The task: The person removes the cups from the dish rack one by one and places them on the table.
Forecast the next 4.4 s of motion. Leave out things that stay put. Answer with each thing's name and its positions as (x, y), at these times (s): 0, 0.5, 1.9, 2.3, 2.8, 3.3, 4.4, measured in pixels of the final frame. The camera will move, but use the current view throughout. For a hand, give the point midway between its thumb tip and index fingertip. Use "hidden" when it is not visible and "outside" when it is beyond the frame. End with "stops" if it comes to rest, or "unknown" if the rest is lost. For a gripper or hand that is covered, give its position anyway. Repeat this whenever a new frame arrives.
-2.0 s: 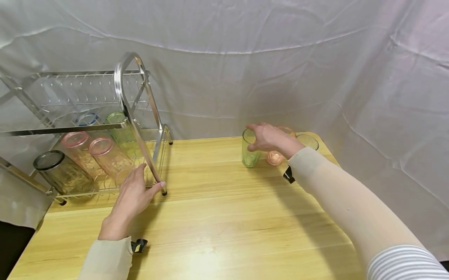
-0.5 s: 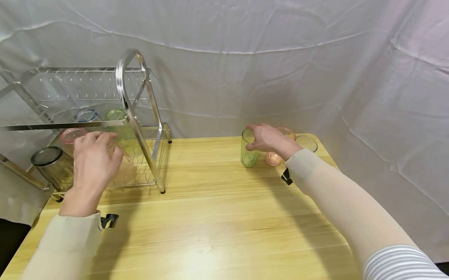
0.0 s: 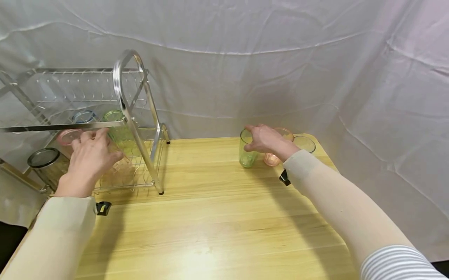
pink translucent cup: (114, 163) (115, 163) (109, 175) (125, 190) (163, 179) (187, 175) (210, 179)
left hand: (116, 142) (112, 148) (108, 165) (125, 177) (156, 172) (177, 173) (200, 179)
right hand: (246, 137) (246, 137) (249, 134) (248, 138) (246, 141) (231, 158) (225, 173)

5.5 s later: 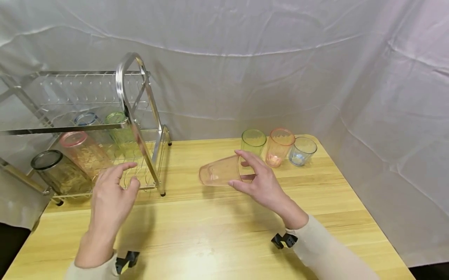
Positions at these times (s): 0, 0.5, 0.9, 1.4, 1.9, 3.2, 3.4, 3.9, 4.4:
pink translucent cup: (221, 171) (220, 163) (220, 150) (223, 153) stops
left hand: (138, 171) (151, 174) (153, 175) (153, 175) (153, 175) stops
right hand: (233, 167) (228, 157) (220, 144) stops

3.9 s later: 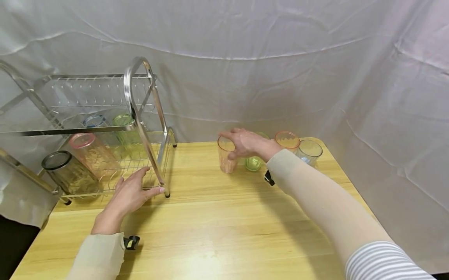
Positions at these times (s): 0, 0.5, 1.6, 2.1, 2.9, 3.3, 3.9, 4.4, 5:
green translucent cup: (130, 137) (130, 137) (134, 145) (134, 147) (135, 152) (130, 161) (123, 180) (146, 189) (193, 176)
left hand: (159, 175) (159, 173) (137, 119) unknown
right hand: (224, 146) (224, 147) (224, 147) (224, 147) (224, 146) (224, 144) (226, 145) (230, 146) (231, 157)

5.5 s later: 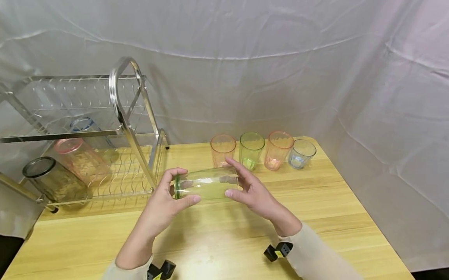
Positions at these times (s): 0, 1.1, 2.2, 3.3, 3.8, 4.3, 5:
green translucent cup: (207, 184) (213, 192) (270, 181) (317, 175) stops
left hand: (194, 183) (203, 189) (149, 186) unknown
right hand: (227, 173) (230, 183) (272, 172) (317, 161) stops

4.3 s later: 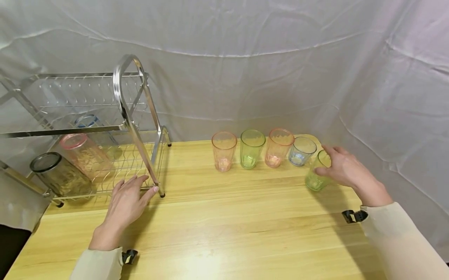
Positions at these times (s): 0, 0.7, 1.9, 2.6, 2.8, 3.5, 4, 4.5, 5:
dark gray translucent cup: (62, 176) (62, 176) (62, 176) (67, 179) (69, 179) (71, 172) (89, 175) (106, 186) (148, 191)
left hand: (154, 181) (154, 181) (112, 163) (61, 161) (63, 161) (62, 161) (77, 163) (97, 172) (142, 182)
right hand: (320, 156) (320, 156) (321, 157) (321, 157) (321, 157) (321, 157) (320, 156) (316, 149) (291, 153)

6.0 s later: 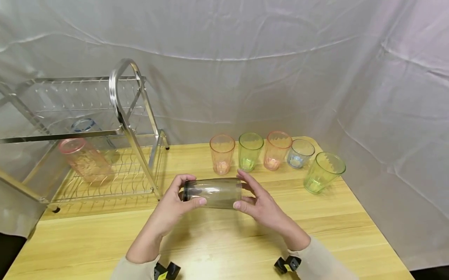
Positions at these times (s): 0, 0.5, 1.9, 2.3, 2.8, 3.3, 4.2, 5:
dark gray translucent cup: (213, 193) (215, 194) (225, 191) (232, 188) (255, 184) (279, 178) (289, 174) (288, 175)
left hand: (202, 190) (204, 192) (174, 193) (139, 190) (127, 188) stops
right hand: (237, 185) (236, 188) (243, 188) (248, 185) (263, 179) (280, 169) (288, 164) (289, 163)

